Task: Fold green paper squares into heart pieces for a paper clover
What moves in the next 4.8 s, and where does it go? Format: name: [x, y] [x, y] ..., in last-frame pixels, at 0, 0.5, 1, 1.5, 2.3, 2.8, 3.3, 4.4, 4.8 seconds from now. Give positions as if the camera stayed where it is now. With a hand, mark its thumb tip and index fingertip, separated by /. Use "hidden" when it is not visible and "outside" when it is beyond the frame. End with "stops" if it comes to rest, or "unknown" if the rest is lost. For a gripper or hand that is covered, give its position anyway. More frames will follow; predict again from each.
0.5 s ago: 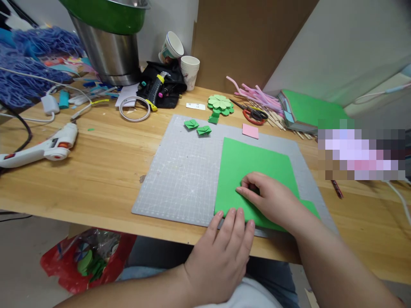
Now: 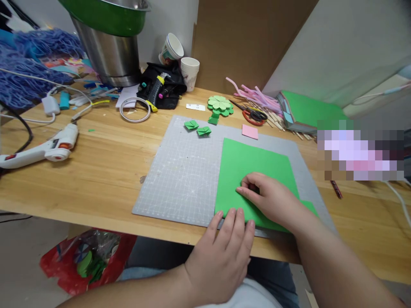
left hand: [250, 258]/[253, 223] [250, 259]/[253, 223] [243, 253]/[249, 221] [208, 246]/[216, 218] [212, 224]/[219, 205] [211, 223]/[215, 203] [211, 223]/[216, 203] [231, 258]/[237, 228] [230, 256]/[238, 229]
right hand: [238, 187]/[245, 193] [238, 187]/[246, 193] [238, 187]/[245, 193] [237, 187]/[244, 193] [238, 187]/[245, 192] [237, 187]/[244, 193] [246, 191]/[255, 196] [232, 195]/[236, 194] [232, 195]/[235, 195]

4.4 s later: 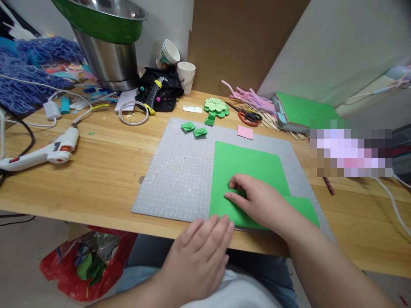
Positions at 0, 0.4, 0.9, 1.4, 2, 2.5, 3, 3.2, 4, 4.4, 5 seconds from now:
left hand: [226, 253]/[231, 225] [225, 252]/[232, 225] [224, 251]/[229, 222] [224, 250]/[229, 222] [224, 251]/[229, 223] [225, 231]/[222, 206] [210, 212]/[219, 191] [208, 212]/[218, 190] [210, 209]/[218, 189] stops
right hand: [227, 193]/[231, 193] [227, 193]/[230, 194] [227, 193]/[231, 194] [227, 192]/[231, 194] [227, 192]/[230, 194] [227, 192]/[230, 193] [227, 192]/[229, 192] [230, 202]/[227, 196] [262, 257]/[250, 225] [323, 262]/[298, 234] [277, 236]/[272, 203]

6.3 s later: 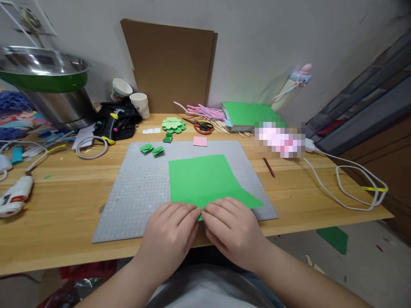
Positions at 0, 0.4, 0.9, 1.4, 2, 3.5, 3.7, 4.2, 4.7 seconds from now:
large green paper sheet: [205, 186] [204, 189] [201, 193] [201, 199] [199, 184] [203, 188] [193, 189] [201, 190] [204, 190]
left hand: [196, 219]/[202, 214] [195, 225]/[204, 222] [187, 230]/[199, 228] [178, 237]/[190, 235] [186, 217]/[196, 215] [166, 225]/[164, 231] [155, 228]/[156, 233] [167, 245]/[176, 232] [184, 256]/[191, 232]
right hand: [208, 224]/[200, 219] [204, 232]/[207, 236] [244, 221]/[246, 225] [282, 212]/[285, 216] [227, 222]/[221, 220] [231, 216]/[223, 217] [229, 217]/[220, 217] [241, 221]/[228, 218] [241, 203]/[238, 185]

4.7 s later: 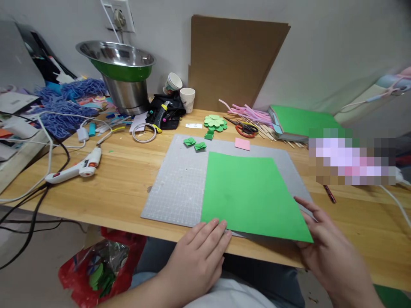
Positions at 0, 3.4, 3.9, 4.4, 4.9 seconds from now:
large green paper sheet: [249, 193] [187, 185] [202, 182] [281, 175] [299, 246]
left hand: [223, 255]/[233, 233] [158, 235]/[164, 215] [157, 234]/[160, 214] [205, 178]/[202, 190] [269, 178]/[246, 161]

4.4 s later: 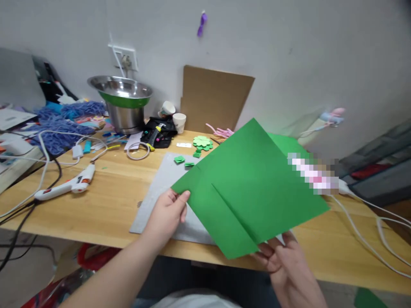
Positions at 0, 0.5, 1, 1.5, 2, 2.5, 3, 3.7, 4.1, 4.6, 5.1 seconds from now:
large green paper sheet: [250, 188] [268, 249] [286, 239] [257, 236] [246, 231] [254, 233] [260, 227] [234, 196] stops
left hand: [192, 192]/[190, 202] [243, 191]/[228, 178] [235, 198]/[238, 183] [201, 236]/[223, 254] [237, 280]/[245, 275] [214, 250]/[232, 250] [208, 239]/[233, 239] [211, 217]/[202, 224] [241, 246]/[248, 228] [246, 251]/[249, 228] [271, 266]/[270, 230]
right hand: [278, 242]/[273, 228] [314, 256]/[297, 245] [360, 251]/[338, 233] [300, 235]/[291, 227] [277, 290]/[260, 262] [305, 289]/[286, 267] [318, 271]/[304, 252] [269, 223]/[273, 233] [264, 218]/[271, 218] [266, 242]/[255, 227] [287, 241]/[272, 229]

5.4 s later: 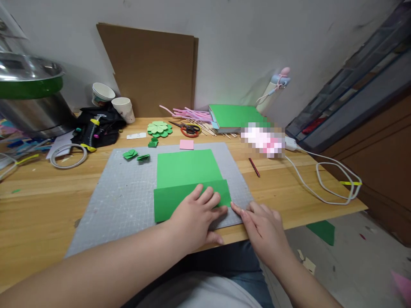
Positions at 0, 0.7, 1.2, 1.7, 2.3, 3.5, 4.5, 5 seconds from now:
large green paper sheet: [189, 181] [190, 182] [188, 184] [188, 181] [191, 179] [228, 223] [220, 220] [240, 198]
left hand: [229, 245]/[227, 209] [158, 252]/[169, 226] [161, 248]/[165, 234] [185, 244]/[192, 219] [186, 242]/[193, 219] [112, 260]/[129, 243] [178, 196]/[189, 187] [162, 154]/[163, 149]
right hand: [243, 213]/[231, 204] [242, 213]/[232, 206] [230, 201]/[235, 213] [213, 208]/[219, 204] [237, 204]/[240, 200] [257, 180]/[256, 178] [258, 175]/[253, 172] [285, 176]/[282, 172]

